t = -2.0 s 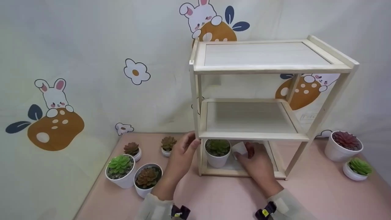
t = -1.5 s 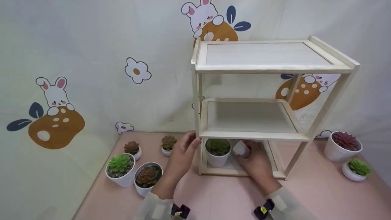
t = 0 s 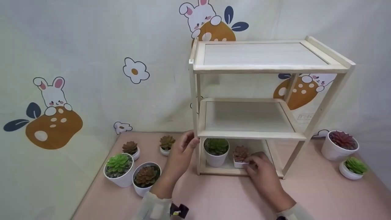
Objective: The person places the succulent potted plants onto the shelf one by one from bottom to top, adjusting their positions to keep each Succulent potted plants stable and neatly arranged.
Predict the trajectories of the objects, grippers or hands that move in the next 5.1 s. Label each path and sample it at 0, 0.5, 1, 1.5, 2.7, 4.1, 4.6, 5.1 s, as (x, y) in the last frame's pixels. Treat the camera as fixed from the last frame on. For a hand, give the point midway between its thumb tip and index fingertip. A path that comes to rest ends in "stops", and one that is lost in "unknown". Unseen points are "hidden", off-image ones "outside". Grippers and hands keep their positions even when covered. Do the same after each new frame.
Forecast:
right hand: (242, 166) (243, 167) (246, 168) (262, 168) (336, 149) (360, 162) (357, 168) (351, 171)

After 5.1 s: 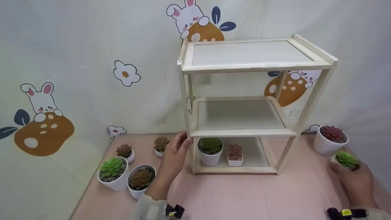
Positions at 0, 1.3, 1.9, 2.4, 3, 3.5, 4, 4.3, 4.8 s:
small green succulent in round white pot: (345, 161) (343, 160) (336, 157) (326, 155) (314, 153) (308, 155) (305, 161) (290, 163) (269, 166)
right hand: (342, 164) (340, 163) (332, 156) (320, 157) (308, 157) (304, 158) (299, 163) (285, 167) (266, 170)

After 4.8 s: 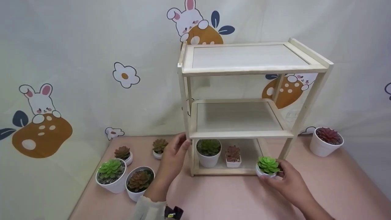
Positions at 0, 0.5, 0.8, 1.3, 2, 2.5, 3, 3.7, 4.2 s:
small green succulent in round white pot: (268, 167) (263, 170) (261, 170) (262, 170) (258, 165) (257, 161) (254, 160) (253, 156) (253, 156)
right hand: (264, 171) (258, 172) (257, 173) (258, 174) (255, 169) (254, 166) (253, 164) (256, 163) (256, 162)

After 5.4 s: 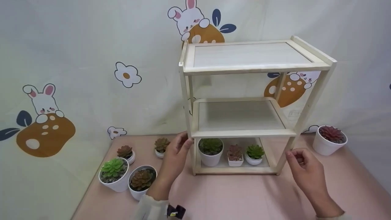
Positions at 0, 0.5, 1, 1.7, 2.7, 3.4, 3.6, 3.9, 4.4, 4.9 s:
dark red succulent in large white pot: (330, 140) (330, 140) (330, 140) (329, 140) (329, 139) (328, 140) (327, 141) (325, 141) (321, 144) (318, 147)
right hand: (286, 155) (312, 143) (326, 143) (336, 140) (327, 140) (325, 141) (323, 141) (322, 143) (318, 145) (316, 148)

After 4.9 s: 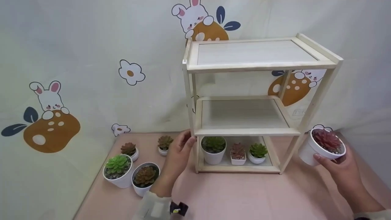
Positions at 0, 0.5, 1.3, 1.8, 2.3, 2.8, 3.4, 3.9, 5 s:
dark red succulent in large white pot: (323, 147) (321, 154) (299, 157) (270, 152) (243, 141) (234, 128) (225, 124) (223, 120) (220, 114)
right hand: (320, 148) (319, 156) (298, 160) (268, 154) (240, 143) (232, 130) (224, 127) (222, 124) (223, 119)

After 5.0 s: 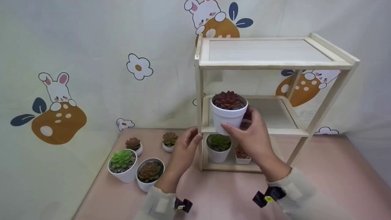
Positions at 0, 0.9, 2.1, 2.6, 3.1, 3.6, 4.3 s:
dark red succulent in large white pot: (229, 112) (225, 107) stops
right hand: (230, 117) (231, 120) (230, 124) (236, 127) (256, 132) (294, 136) (311, 138)

